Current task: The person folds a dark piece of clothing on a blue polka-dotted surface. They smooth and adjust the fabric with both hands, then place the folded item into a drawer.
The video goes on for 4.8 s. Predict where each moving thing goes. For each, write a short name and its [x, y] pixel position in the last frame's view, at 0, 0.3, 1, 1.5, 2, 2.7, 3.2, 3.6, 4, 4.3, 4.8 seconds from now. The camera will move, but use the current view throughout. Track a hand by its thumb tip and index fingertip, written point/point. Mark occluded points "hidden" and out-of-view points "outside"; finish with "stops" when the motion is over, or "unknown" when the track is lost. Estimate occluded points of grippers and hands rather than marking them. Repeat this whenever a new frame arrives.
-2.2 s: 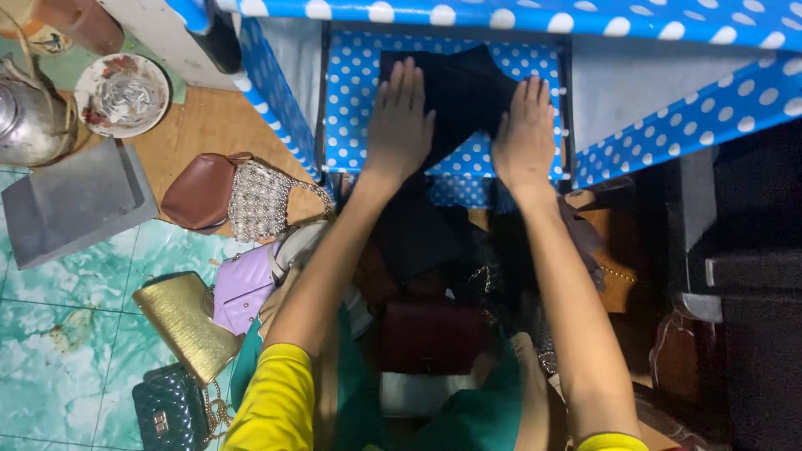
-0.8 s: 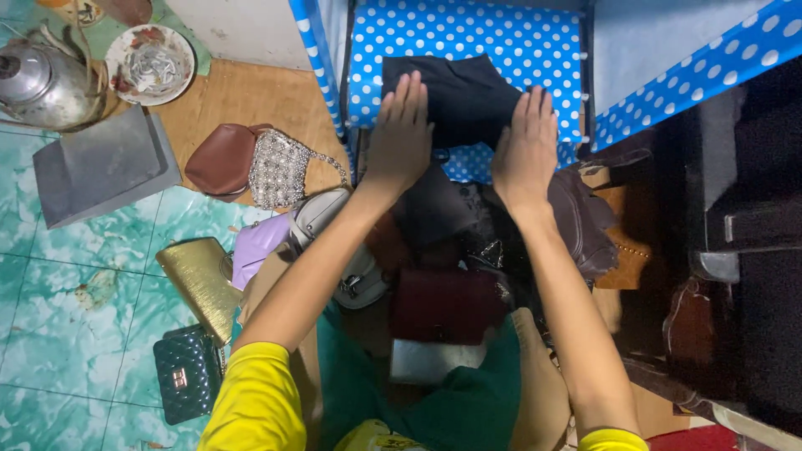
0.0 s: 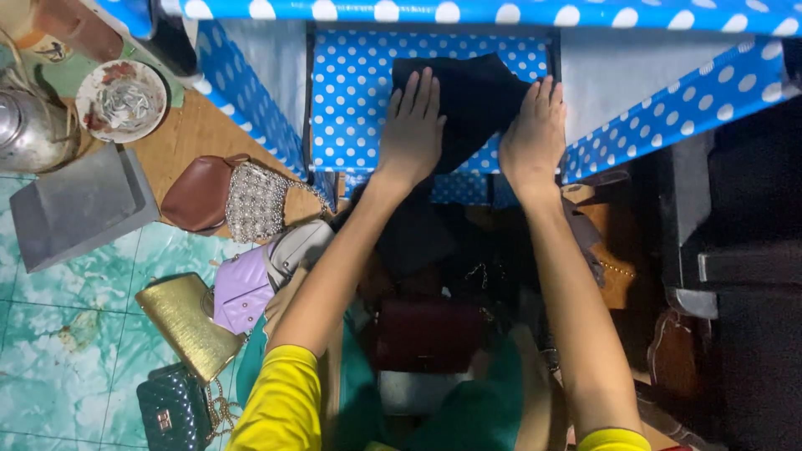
black cloth: [466, 105] [395, 82] [469, 119] [431, 141] [400, 142] [465, 113] [426, 82] [462, 109] [457, 138] [409, 141] [396, 143]
left hand: [442, 116]/[434, 78] [365, 90]/[351, 50] [448, 132]/[441, 90] [407, 160]/[403, 119] [375, 160]/[365, 121] [441, 126]/[436, 88] [396, 88]/[387, 47] [438, 126]/[434, 85] [429, 154]/[426, 116] [383, 161]/[377, 123] [369, 162]/[361, 125]
right hand: [521, 120]/[535, 82] [448, 100]/[454, 66] [527, 141]/[542, 106] [488, 165]/[502, 132] [462, 165]/[473, 130] [527, 123]/[542, 91] [483, 98]/[493, 63] [525, 126]/[541, 94] [511, 161]/[530, 130] [463, 164]/[475, 131] [458, 164]/[470, 130]

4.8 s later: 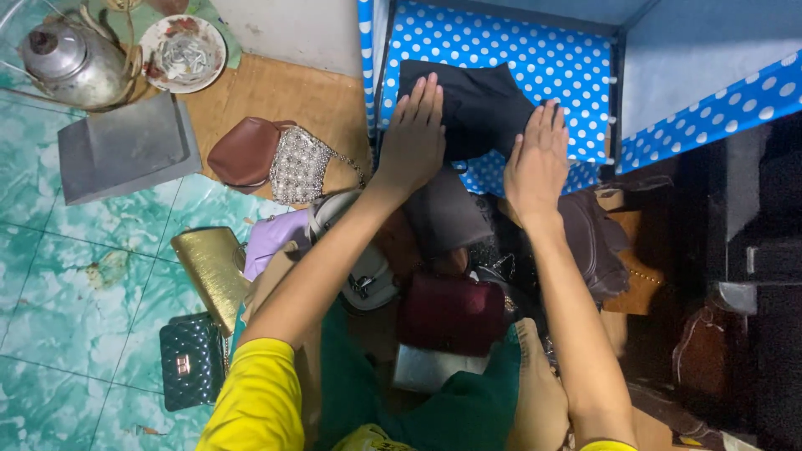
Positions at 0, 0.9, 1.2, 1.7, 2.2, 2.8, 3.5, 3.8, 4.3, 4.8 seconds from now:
black cloth: [469, 110] [535, 91] [505, 64] [526, 69] [532, 105] [474, 107] [520, 108] [532, 95] [487, 59] [538, 98]
left hand: [440, 125]/[441, 86] [515, 100]/[513, 62] [485, 72]/[486, 34] [500, 83]/[502, 43] [507, 120]/[512, 80] [449, 120]/[449, 82] [496, 123]/[497, 83] [515, 103]/[513, 64] [458, 59]/[453, 22] [514, 106]/[516, 69]
right hand: [523, 138]/[540, 106] [583, 112]/[606, 84] [553, 80]/[577, 50] [579, 90]/[601, 62] [573, 135]/[594, 107] [527, 135]/[546, 106] [569, 136]/[590, 108] [585, 116]/[606, 88] [539, 78]/[556, 47] [590, 123]/[609, 91]

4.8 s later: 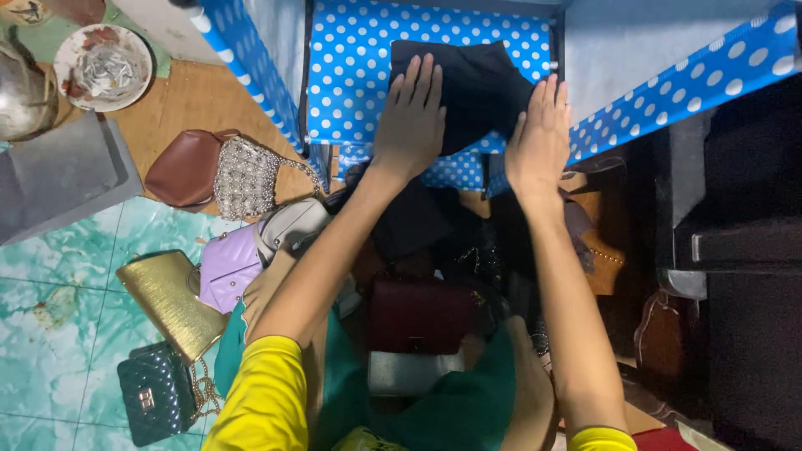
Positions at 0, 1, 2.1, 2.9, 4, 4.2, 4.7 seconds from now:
black cloth: [469, 95] [434, 125] [590, 181] [722, 112] [617, 130] [672, 113] [624, 115]
left hand: [443, 106]/[440, 66] [413, 148]/[402, 106] [545, 151]/[589, 129] [681, 92]/[735, 56] [608, 132]/[647, 103] [663, 106]/[713, 58] [606, 114]/[647, 82]
right hand: [527, 116]/[543, 81] [494, 157]/[497, 123] [632, 184]/[645, 163] [732, 141]/outside [612, 147]/[652, 134] [682, 126]/[744, 97] [622, 149]/[642, 123]

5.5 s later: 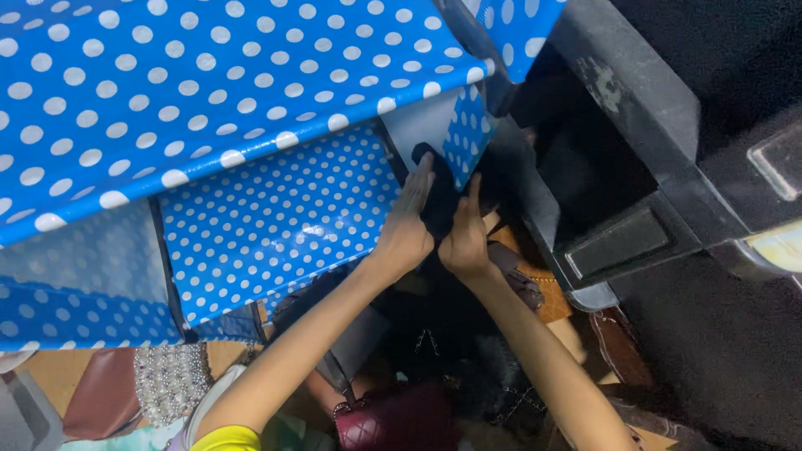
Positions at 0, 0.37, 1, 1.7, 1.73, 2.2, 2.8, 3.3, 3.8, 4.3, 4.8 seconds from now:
black cloth: [441, 198] [456, 167] [456, 166] [458, 159] [460, 158] [444, 189] [437, 198] [456, 163] [447, 172] [436, 188] [441, 183]
left hand: [428, 206]/[432, 169] [444, 176]/[444, 125] [444, 174]/[450, 120] [450, 176]/[449, 125] [450, 177]/[448, 125] [442, 199]/[441, 152] [433, 204]/[434, 164] [448, 174]/[448, 126] [437, 182]/[435, 126] [420, 194]/[428, 150] [427, 183]/[442, 146]
right hand: [458, 217]/[472, 182] [475, 185]/[491, 146] [471, 181]/[501, 141] [480, 186]/[498, 143] [479, 184]/[498, 142] [469, 213]/[486, 177] [458, 220]/[474, 188] [481, 189]/[507, 139] [470, 188]/[485, 149] [451, 212]/[458, 184] [461, 208]/[466, 178]

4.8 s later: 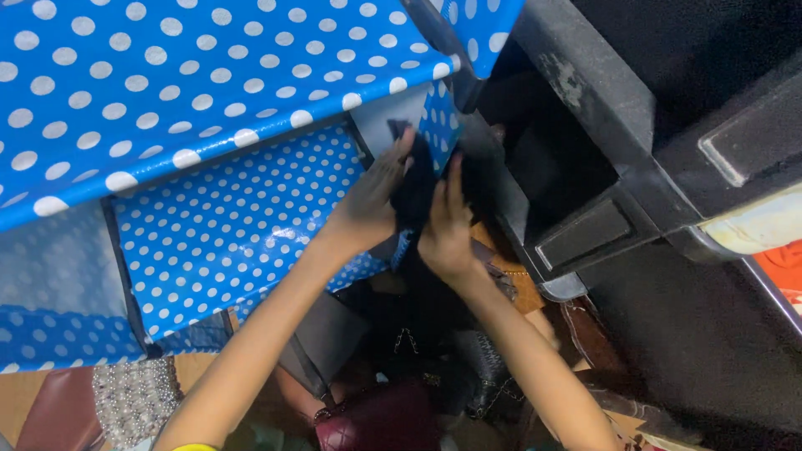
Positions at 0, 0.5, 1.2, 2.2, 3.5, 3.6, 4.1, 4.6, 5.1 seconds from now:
black cloth: [416, 182] [427, 169] [424, 169] [411, 204] [241, 288] [215, 298] [238, 287] [252, 278] [263, 274]
left hand: [402, 182]/[416, 144] [415, 181]/[420, 125] [420, 175]/[426, 124] [402, 212]/[413, 169] [196, 310]/[189, 271] [169, 320]/[149, 289] [231, 297]/[186, 271] [212, 300]/[204, 268] [262, 291]/[220, 262]
right hand: [437, 206]/[441, 175] [448, 190]/[454, 146] [449, 183]/[458, 139] [433, 218]/[431, 186] [249, 299]/[238, 256] [234, 304]/[196, 276] [275, 285]/[249, 259] [285, 286]/[265, 252] [302, 276]/[272, 260]

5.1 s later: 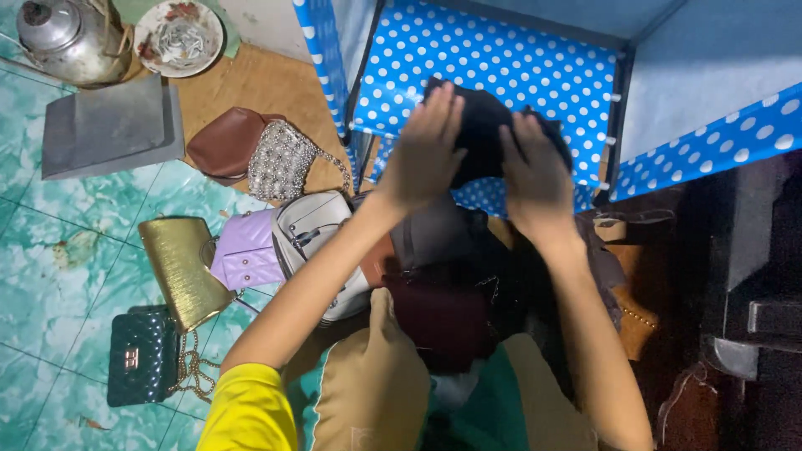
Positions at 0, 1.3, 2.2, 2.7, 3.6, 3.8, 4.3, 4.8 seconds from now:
black cloth: [482, 135] [464, 138] [471, 128] [511, 125] [533, 126] [512, 116] [472, 105] [517, 120]
left hand: [463, 150]/[461, 99] [438, 134]/[440, 99] [431, 140]/[446, 87] [488, 127]/[492, 80] [518, 129]/[523, 81] [482, 102]/[496, 72] [447, 113]/[449, 64] [485, 107]/[497, 69]
right hand: [511, 162]/[504, 128] [488, 156]/[489, 121] [493, 157]/[500, 121] [531, 152]/[559, 114] [549, 137]/[573, 106] [528, 118]/[551, 87] [493, 118]/[504, 82] [510, 146]/[540, 106]

